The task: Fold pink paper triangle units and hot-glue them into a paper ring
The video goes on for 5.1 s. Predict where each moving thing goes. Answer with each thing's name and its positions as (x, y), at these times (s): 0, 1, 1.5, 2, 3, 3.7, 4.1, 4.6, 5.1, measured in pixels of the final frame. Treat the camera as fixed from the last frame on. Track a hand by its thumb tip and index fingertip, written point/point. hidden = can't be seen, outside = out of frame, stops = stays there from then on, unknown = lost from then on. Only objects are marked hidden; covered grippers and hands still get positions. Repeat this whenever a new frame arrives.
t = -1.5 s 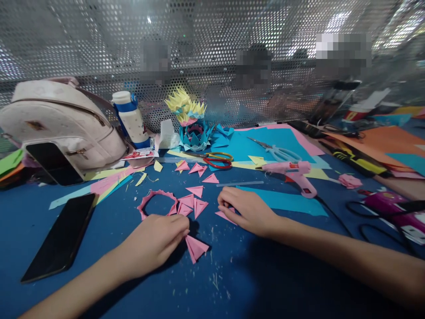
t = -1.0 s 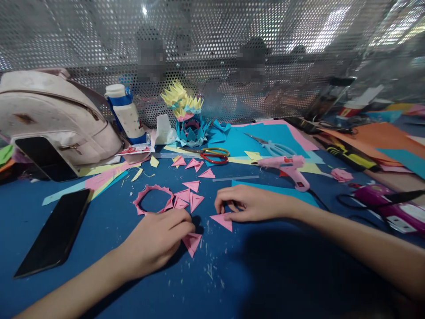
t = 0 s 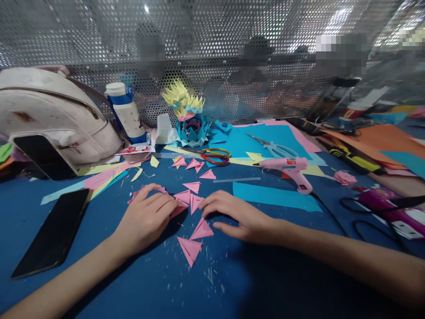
pink paper triangle: (179, 209) (181, 210) (184, 229) (190, 239) stops
pink paper triangle: (195, 203) (196, 201) (195, 204) (189, 211) (201, 227) stops
pink paper triangle: (183, 197) (183, 197) (183, 197) (185, 196) (193, 208) (196, 211) stops
left hand: (171, 206)/(178, 208) (170, 209)/(182, 210) (171, 218)/(187, 221) (174, 213)/(187, 203) (167, 220)/(195, 210) (162, 214)/(189, 204) (188, 189)/(198, 178) (205, 175)/(221, 169) (202, 186)/(219, 178)
right hand: (213, 227)/(202, 221) (213, 219)/(199, 203) (213, 219)/(199, 203) (216, 230)/(194, 219) (214, 215)/(198, 200) (212, 215)/(197, 197) (211, 217)/(198, 192) (224, 200)/(209, 189) (226, 201)/(210, 193)

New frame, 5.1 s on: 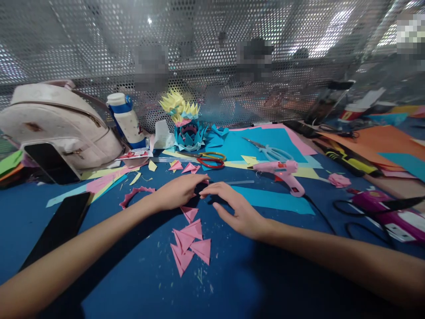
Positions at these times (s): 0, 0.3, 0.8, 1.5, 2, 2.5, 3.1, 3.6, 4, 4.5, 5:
pink paper triangle: (189, 167) (189, 167) (189, 167) (192, 176) (193, 180) (193, 180) (193, 180) (193, 180) (193, 180) hidden hidden
light blue folded paper triangle: hidden hidden hidden hidden hidden hidden hidden hidden (173, 150) (208, 187) (211, 195)
left hand: (195, 189)/(212, 181) (190, 174)/(202, 172) (175, 165)/(181, 162) (187, 165)/(200, 162) (175, 166)/(189, 162) (180, 162)/(178, 159) (172, 153)/(172, 149) (174, 148)/(174, 143) (180, 153)/(178, 152) (203, 191)/(202, 192) (209, 194)/(210, 190)
right hand: (215, 203)/(199, 195) (215, 203)/(201, 199) (215, 203)/(201, 199) (215, 203)/(201, 202) (214, 204)/(201, 204) (214, 204)/(202, 208) (215, 205)/(203, 212) (218, 207)/(205, 218) (217, 206)/(205, 216) (213, 194)/(216, 191) (211, 198)/(213, 199)

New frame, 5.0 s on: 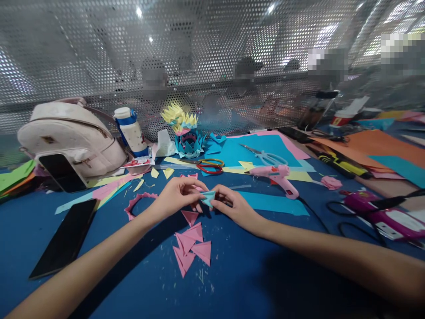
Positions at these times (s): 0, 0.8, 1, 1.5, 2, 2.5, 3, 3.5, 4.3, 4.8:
left hand: (207, 197)/(208, 193) (205, 201)/(210, 193) (205, 201)/(209, 195) (206, 201)/(208, 196) (210, 208)/(205, 203) (208, 208)/(205, 204) (213, 207)/(203, 207) (213, 206)/(205, 209) stops
right hand: (209, 201)/(211, 202) (209, 199)/(210, 206) (208, 200)/(210, 206) (209, 200)/(211, 212) (206, 205)/(210, 216) (205, 206)/(208, 219) (206, 209)/(206, 221) (205, 212)/(204, 226) (206, 215)/(212, 236) (207, 213)/(213, 233)

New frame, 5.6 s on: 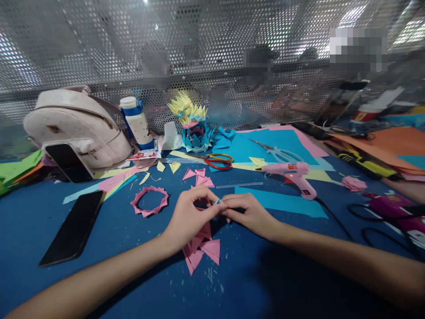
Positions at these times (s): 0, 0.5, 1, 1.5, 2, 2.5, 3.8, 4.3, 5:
light blue folded paper triangle: (218, 201) (216, 203) (221, 205) (222, 204) (221, 205) (221, 213) stops
left hand: (224, 203)/(220, 209) (223, 206)/(224, 208) (220, 200)/(217, 200) (219, 205)/(216, 207) (215, 200)/(217, 202) (216, 201)/(217, 206) (214, 200)/(217, 202) (214, 202)/(217, 207) (222, 206)/(215, 209)
right hand: (217, 209)/(223, 222) (218, 210)/(226, 223) (219, 201)/(219, 206) (220, 200)/(222, 203) (217, 203)/(221, 203) (216, 207)/(221, 214) (219, 203)/(227, 216) (219, 201)/(226, 216) (217, 204)/(224, 215)

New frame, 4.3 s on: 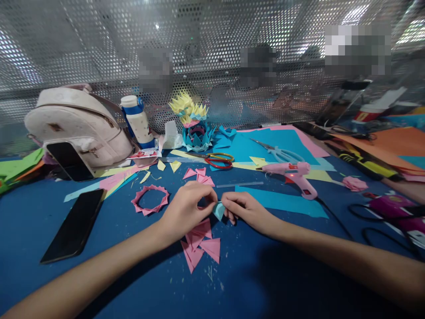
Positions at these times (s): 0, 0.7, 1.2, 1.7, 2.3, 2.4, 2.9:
light blue folded paper triangle: (219, 211) (219, 210) (220, 211) (220, 202) (223, 200) (223, 202) (228, 206)
left hand: (215, 201)/(218, 206) (222, 205)/(215, 208) (221, 207)/(217, 212) (227, 206)/(215, 206) (228, 206)/(224, 216) (229, 209)/(223, 219) (232, 210)/(222, 221)
right hand: (220, 200)/(226, 215) (218, 203)/(224, 214) (220, 206)/(232, 222) (220, 210)/(226, 203) (222, 202)/(235, 218) (221, 205)/(231, 220) (226, 200)/(240, 218)

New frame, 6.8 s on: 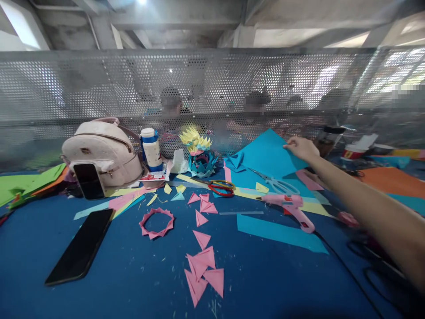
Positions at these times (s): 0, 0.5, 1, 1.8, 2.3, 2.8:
large blue paper sheet: (269, 156) (283, 129) (300, 117) (297, 206) (295, 287) hidden
right hand: (282, 144)/(285, 141) (318, 106)/(324, 106) (345, 99)/(351, 87) unknown

